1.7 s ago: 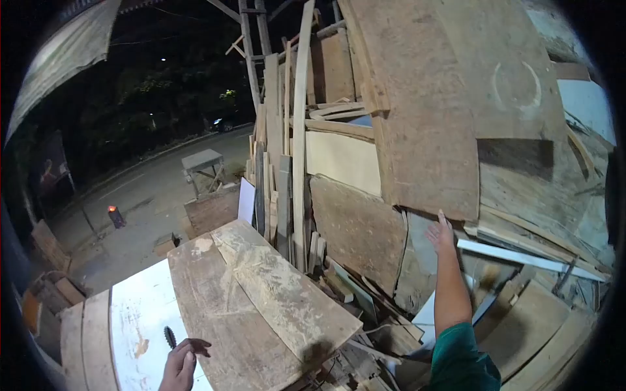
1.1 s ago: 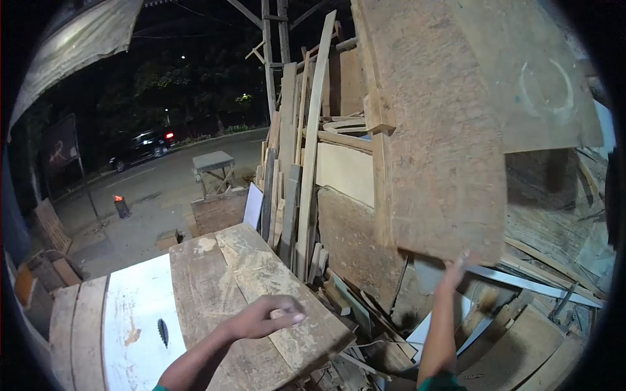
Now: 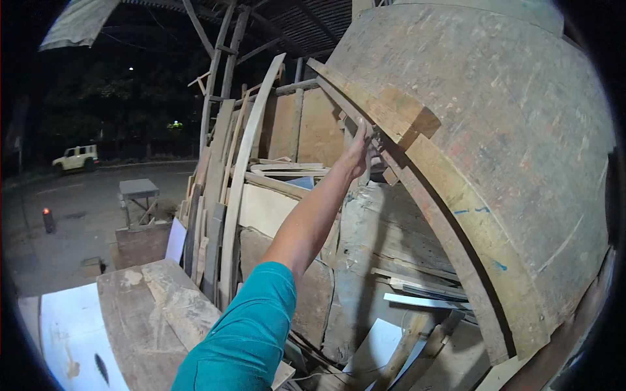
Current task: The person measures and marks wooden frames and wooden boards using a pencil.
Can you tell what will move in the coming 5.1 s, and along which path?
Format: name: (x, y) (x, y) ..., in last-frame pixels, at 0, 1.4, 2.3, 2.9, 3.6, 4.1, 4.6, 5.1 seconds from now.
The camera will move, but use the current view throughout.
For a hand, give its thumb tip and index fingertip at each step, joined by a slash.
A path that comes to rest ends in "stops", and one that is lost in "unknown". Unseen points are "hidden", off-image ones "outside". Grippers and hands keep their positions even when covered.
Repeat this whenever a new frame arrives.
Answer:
large plywood saw sled with clamped wooden fence: (489, 166) (269, 224) hidden hidden hidden hidden (53, 343) (53, 346)
left hand: (363, 120)/(380, 134) (309, 348)/(273, 330) unknown
right hand: (608, 242)/(605, 232) (430, 281)/(425, 274) (323, 318)/(319, 324) (289, 369)/(281, 349) outside outside/(202, 372) outside/(236, 387) outside/(244, 388)

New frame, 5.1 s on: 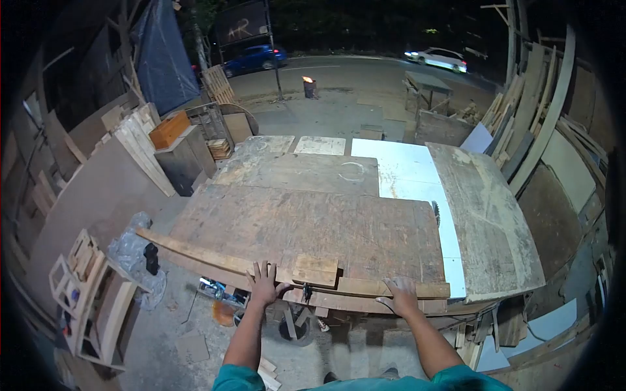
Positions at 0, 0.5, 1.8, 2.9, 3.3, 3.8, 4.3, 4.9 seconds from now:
large plywood saw sled with clamped wooden fence: (308, 225) (319, 204) (307, 202) (293, 207) (297, 202) (281, 205) (266, 206) (268, 201)
left hand: (288, 285)/(273, 264) (300, 242)/(288, 225) outside outside (254, 389)/(245, 383) outside outside outside
right hand: (379, 301)/(387, 280) (383, 254)/(387, 236) (378, 240)/(388, 237) (361, 250)/(368, 245) (362, 250)/(369, 244) (359, 251)/(365, 245) stops

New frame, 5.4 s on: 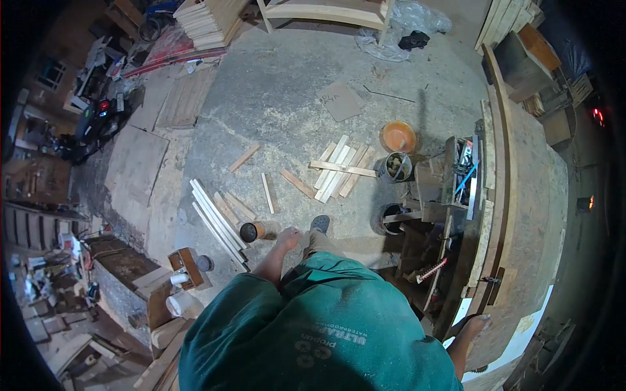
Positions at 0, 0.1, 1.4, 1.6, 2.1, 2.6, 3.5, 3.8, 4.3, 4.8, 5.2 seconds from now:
large plywood saw sled with clamped wooden fence: (528, 205) (527, 205) (530, 200) (530, 204) (530, 213) (515, 83) stops
left hand: (300, 234)/(299, 238) (300, 233)/(298, 237) (293, 222)/(291, 225) (285, 208)/(283, 214) (272, 202)/(271, 208) (285, 175)/(280, 181) (239, 85)/(237, 92) (248, 23)/(249, 27) outside outside outside
right hand: (488, 314)/(487, 317) (488, 314)/(487, 317) (490, 313)/(488, 316) (489, 310)/(488, 313) (489, 311)/(486, 311) (493, 328)/(490, 328) (381, 72)/(382, 76) (377, 71)/(380, 76) outside (334, 18)/(333, 24) (312, 18)/(311, 24)

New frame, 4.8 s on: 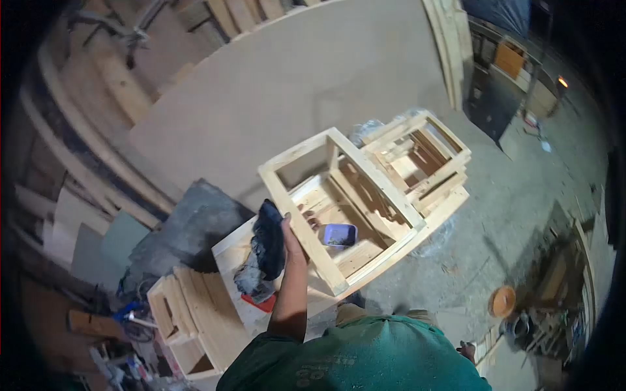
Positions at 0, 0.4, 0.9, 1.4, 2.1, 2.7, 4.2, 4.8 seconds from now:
pale wooden box frame: (337, 205) (339, 203) (347, 197) (527, 327) hidden hidden hidden hidden
left hand: (286, 214)/(305, 206) (306, 195)/(308, 200) (306, 183)/(309, 192) outside unknown
right hand: (462, 341)/(462, 342) (449, 366)/(451, 368) outside outside outside unknown

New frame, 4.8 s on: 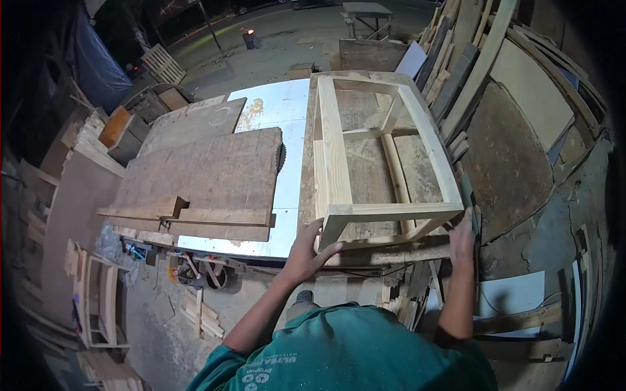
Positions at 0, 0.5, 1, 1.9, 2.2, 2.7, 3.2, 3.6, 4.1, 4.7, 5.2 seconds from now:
pale wooden box frame: (381, 161) (347, 169) (353, 182) (366, 176) (358, 199) (357, 161) (294, 184) stops
left hand: (333, 243)/(324, 223) (265, 194)/(260, 188) (331, 270)/(298, 236) (274, 214)/(276, 210) (269, 240)/(270, 229) (277, 188)/(277, 190) (225, 226)/(218, 212) (231, 359)/(233, 356) (193, 378)/(198, 380) (180, 353)/(183, 354) (195, 329)/(191, 329)
right hand: (468, 211)/(458, 207) (352, 282)/(360, 265) (441, 198)/(422, 191) (380, 235)/(375, 231) (379, 266)/(368, 262) (376, 209)/(374, 208) (309, 289)/(307, 285) (248, 320)/(251, 316) (167, 305)/(170, 303) (140, 223)/(140, 210) (139, 232)/(134, 224)

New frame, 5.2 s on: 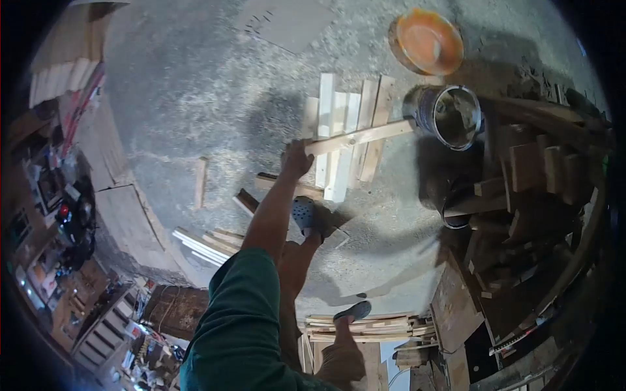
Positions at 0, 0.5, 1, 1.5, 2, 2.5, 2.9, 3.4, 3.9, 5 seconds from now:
pale wooden plank with a knot: (359, 137) (361, 170) outside outside outside hidden outside outside outside outside
left hand: (313, 157)/(302, 140) (349, 214)/(337, 208) outside outside outside outside outside outside outside outside

